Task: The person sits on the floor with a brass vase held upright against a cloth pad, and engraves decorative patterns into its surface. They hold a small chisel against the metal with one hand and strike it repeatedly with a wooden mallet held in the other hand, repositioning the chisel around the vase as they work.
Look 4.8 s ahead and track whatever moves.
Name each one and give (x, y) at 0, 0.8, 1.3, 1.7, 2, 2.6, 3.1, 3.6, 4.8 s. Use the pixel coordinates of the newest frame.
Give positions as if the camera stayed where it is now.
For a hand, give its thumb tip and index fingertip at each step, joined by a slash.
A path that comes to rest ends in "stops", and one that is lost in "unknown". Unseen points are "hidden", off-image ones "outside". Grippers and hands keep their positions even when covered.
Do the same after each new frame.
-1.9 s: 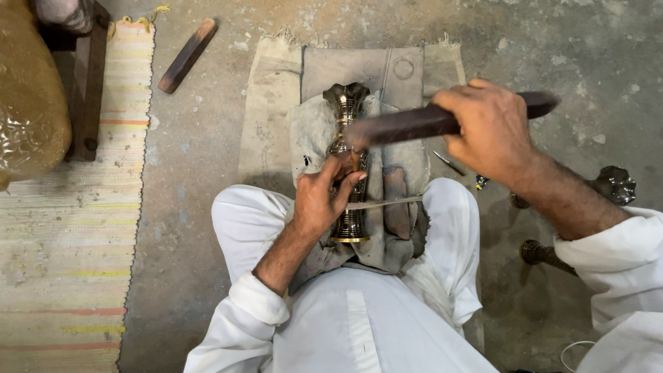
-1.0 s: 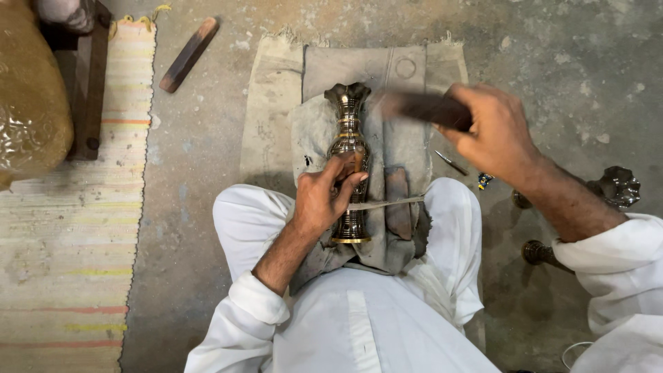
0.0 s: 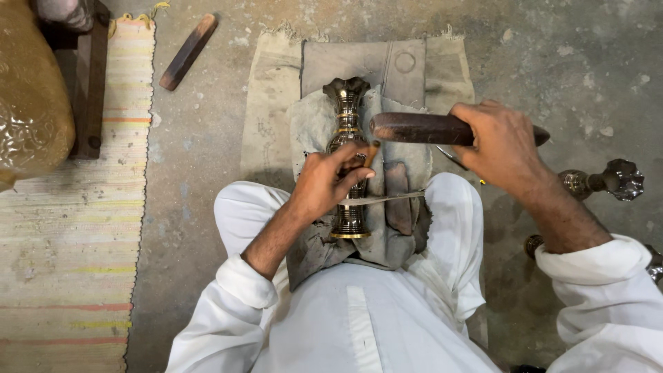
dark wooden mallet stick: (459, 131) (481, 126) (467, 143) (478, 131) (471, 145) (482, 147) (409, 194) (429, 199) (464, 152)
small chisel: (369, 160) (375, 163) (373, 165) (377, 162) (375, 163) (356, 152) (330, 144) (359, 124) (386, 141)
left hand: (370, 172)/(364, 146) (376, 175)/(371, 155) (377, 175)/(371, 156) (376, 175)/(372, 157) (376, 176)/(372, 156) (363, 164)/(358, 141) (339, 156)/(331, 135) (365, 141)/(361, 110) (382, 158)/(390, 132)
right hand: (457, 145)/(458, 130) (459, 135)/(473, 128) (459, 148)/(463, 139) (452, 142)/(466, 134) (456, 152)/(468, 142) (470, 153)/(475, 143) (396, 217)/(403, 212) (409, 209)/(411, 203) (449, 164)/(464, 152)

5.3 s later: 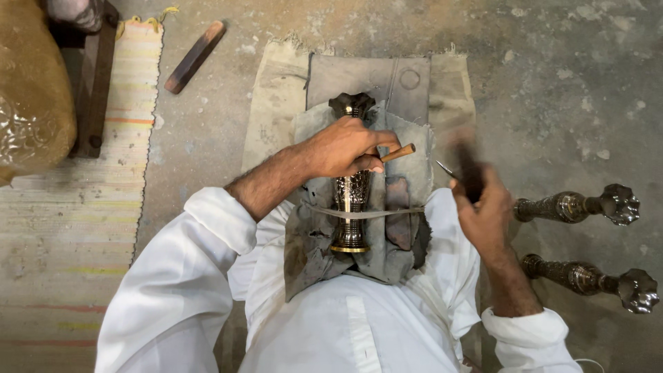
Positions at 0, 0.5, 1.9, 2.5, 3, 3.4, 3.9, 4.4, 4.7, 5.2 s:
dark wooden mallet stick: (469, 174) (472, 182) (439, 182) (470, 116) (448, 103) (450, 103) (472, 112) (482, 126) (465, 136) (464, 121)
small chisel: (388, 157) (388, 159) (352, 149) (352, 147) (352, 148) (351, 147) (351, 151) (346, 152) (356, 156) (358, 153)
left hand: (383, 172)/(394, 149) (382, 176)/(391, 152) (364, 162)/(354, 138) (361, 161)/(346, 148) (360, 160)/(347, 140) (360, 159)/(346, 138) (361, 159)/(348, 139) (360, 162)/(349, 140) (365, 169)/(355, 145) (364, 167)/(355, 143)
right hand: (451, 181)/(466, 170) (460, 190)/(475, 174) (423, 200)/(433, 189) (459, 109)/(453, 104) (444, 117)/(443, 96) (445, 120)/(445, 100) (464, 122)/(452, 103) (474, 134)/(465, 114) (462, 142)/(455, 129) (461, 132)/(461, 116)

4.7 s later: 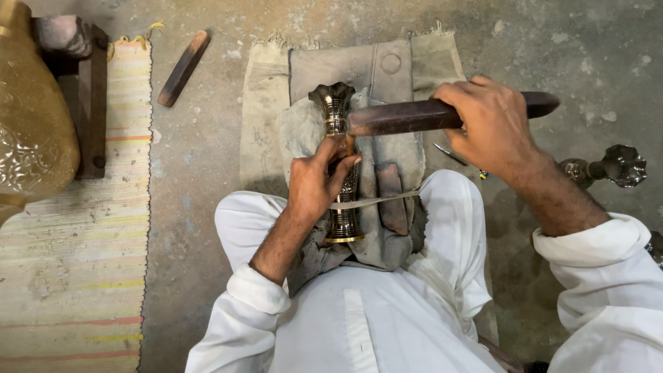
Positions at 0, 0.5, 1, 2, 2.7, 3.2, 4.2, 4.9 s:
dark wooden mallet stick: (454, 113) (450, 98) (458, 104) (459, 94) (449, 122) (453, 122) (450, 109) (465, 121)
small chisel: (347, 146) (349, 144) (348, 146) (351, 143) (357, 147) (360, 149) stops
left hand: (357, 158)/(344, 136) (356, 156)/(345, 134) (356, 155)/(343, 133) (359, 157)/(346, 134) (362, 162)/(354, 135) (363, 163)/(353, 142) (367, 160)/(359, 137) (366, 163)/(362, 141)
right hand: (451, 120)/(442, 107) (449, 110)/(447, 94) (457, 107)/(445, 92) (455, 107)/(456, 91) (446, 140)/(452, 125) (450, 130)/(450, 117) (440, 120)/(450, 105) (461, 130)/(458, 114)

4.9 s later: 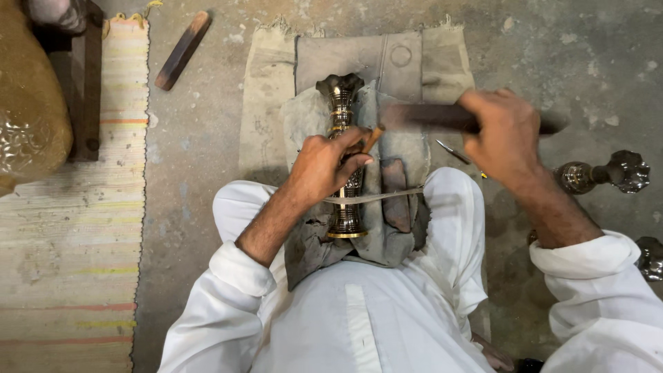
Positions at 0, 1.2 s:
dark wooden mallet stick: (472, 119) (465, 149)
right hand: (467, 128)/(465, 112) (459, 153)/(466, 139)

